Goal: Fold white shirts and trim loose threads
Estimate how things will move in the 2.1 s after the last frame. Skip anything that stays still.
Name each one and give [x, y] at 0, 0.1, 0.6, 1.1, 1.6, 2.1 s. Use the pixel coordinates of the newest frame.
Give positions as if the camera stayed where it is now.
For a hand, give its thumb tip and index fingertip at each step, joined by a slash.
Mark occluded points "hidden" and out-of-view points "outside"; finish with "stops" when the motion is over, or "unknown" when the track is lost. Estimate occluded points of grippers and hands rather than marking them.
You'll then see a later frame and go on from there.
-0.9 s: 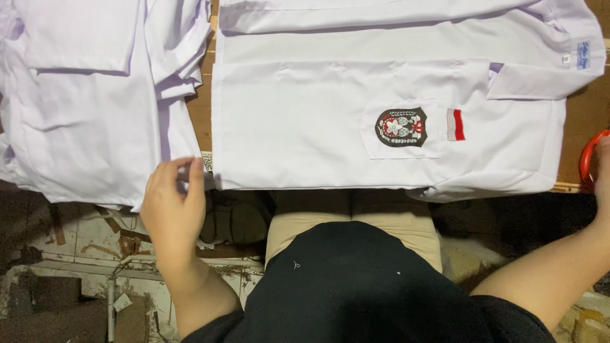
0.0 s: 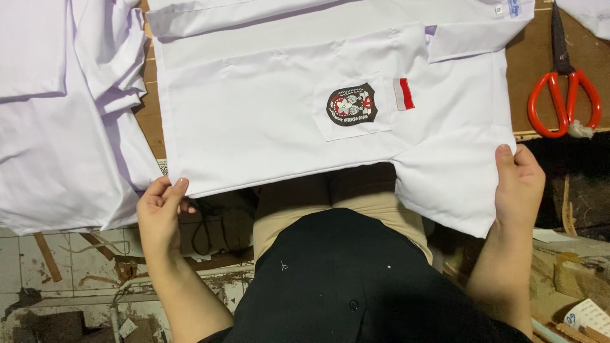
white shirt with pocket badge: [334, 71] [334, 70] [333, 64] [332, 56] [325, 50] [325, 52]
left hand: [185, 181]/[183, 178] [182, 181]/[174, 176] [160, 155]/[139, 137] [228, 79]/[210, 48] [205, 62]/[178, 27] [161, 41]/[178, 39]
right hand: [504, 145]/[501, 166] [497, 151]/[507, 157] [541, 116]/[540, 112] [470, 26]/[477, 33] outside outside

